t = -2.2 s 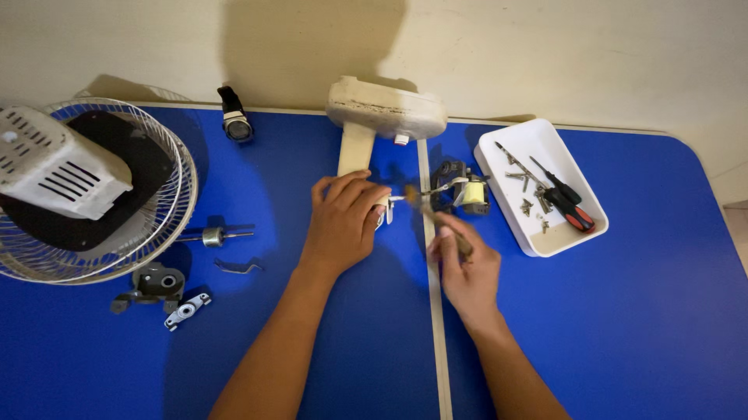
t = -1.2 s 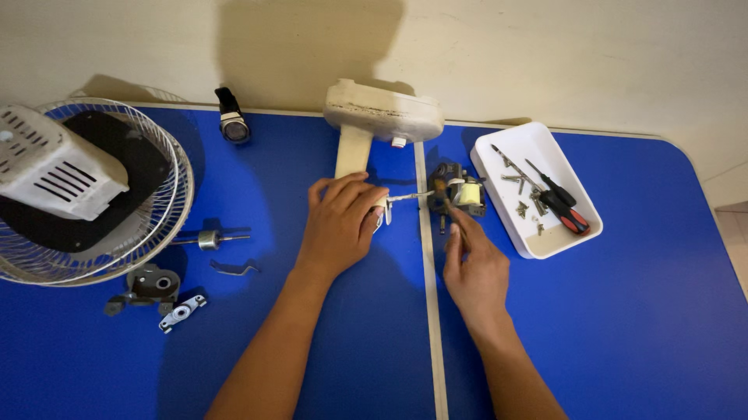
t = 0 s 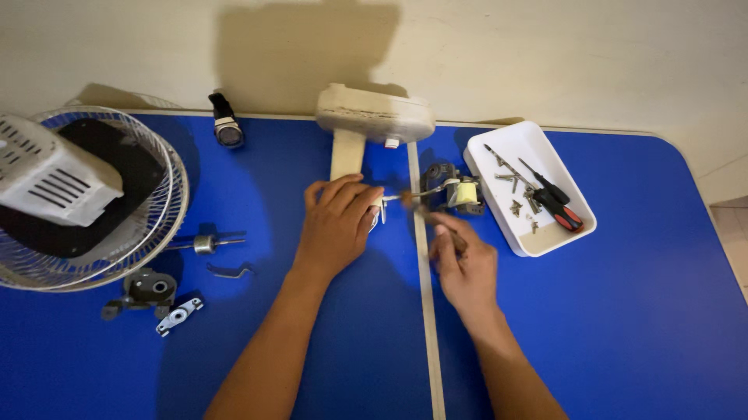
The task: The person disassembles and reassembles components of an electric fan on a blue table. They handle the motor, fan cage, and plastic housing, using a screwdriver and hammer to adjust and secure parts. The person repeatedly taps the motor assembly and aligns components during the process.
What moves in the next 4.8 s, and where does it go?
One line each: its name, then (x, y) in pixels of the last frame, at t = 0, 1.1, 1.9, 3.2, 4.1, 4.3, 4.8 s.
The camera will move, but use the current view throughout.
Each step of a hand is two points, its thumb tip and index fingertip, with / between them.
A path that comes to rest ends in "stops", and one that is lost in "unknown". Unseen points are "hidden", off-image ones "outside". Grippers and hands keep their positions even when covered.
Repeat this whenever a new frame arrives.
small wooden-handled brush: (432, 219) (425, 225) (453, 212) (440, 222) (428, 224) (449, 225) (449, 210)
right hand: (438, 231)/(433, 217) (434, 230)/(427, 221) (459, 223)/(459, 210) (447, 226)/(443, 218) (437, 235)/(435, 220) (458, 227)/(454, 218) (454, 222)/(456, 210)

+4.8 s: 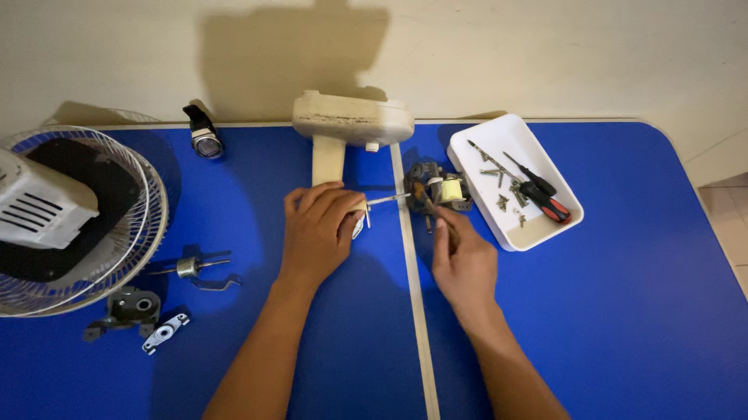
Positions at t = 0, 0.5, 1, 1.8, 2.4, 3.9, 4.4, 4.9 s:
small wooden-handled brush: (434, 210) (409, 224) (405, 225) (427, 193) (510, 204) (418, 222) (401, 228) (395, 235)
right hand: (440, 223)/(441, 210) (416, 235)/(417, 218) (411, 240)/(407, 224) (437, 195)/(434, 188) (522, 211)/(514, 207) (427, 236)/(425, 218) (410, 238)/(401, 223) (412, 250)/(401, 231)

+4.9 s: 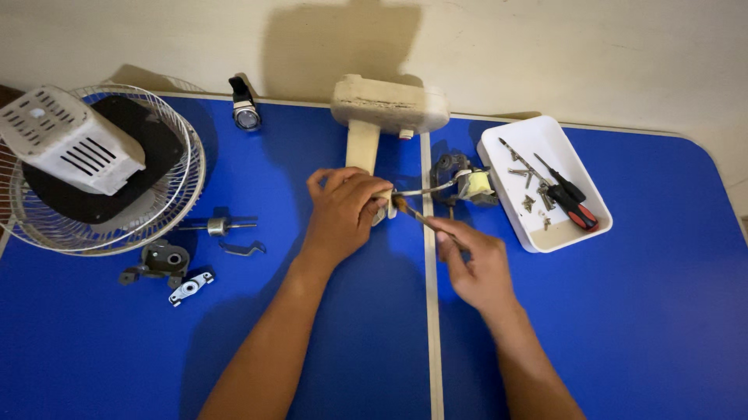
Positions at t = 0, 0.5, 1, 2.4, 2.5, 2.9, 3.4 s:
small wooden-handled brush: (423, 220) (458, 214) (444, 216) (470, 203) (461, 204) (461, 205) (479, 201)
left hand: (385, 200)/(389, 187) (384, 217)/(386, 184) (387, 211)/(383, 194) (388, 208)/(386, 192) (389, 209)/(386, 193) (392, 211)/(389, 194) (406, 220)/(402, 188)
right hand: (438, 237)/(430, 217) (472, 226)/(465, 213) (453, 227)/(451, 214) (475, 205)/(477, 196) (466, 209)/(468, 198) (468, 208)/(467, 198) (497, 203)/(488, 197)

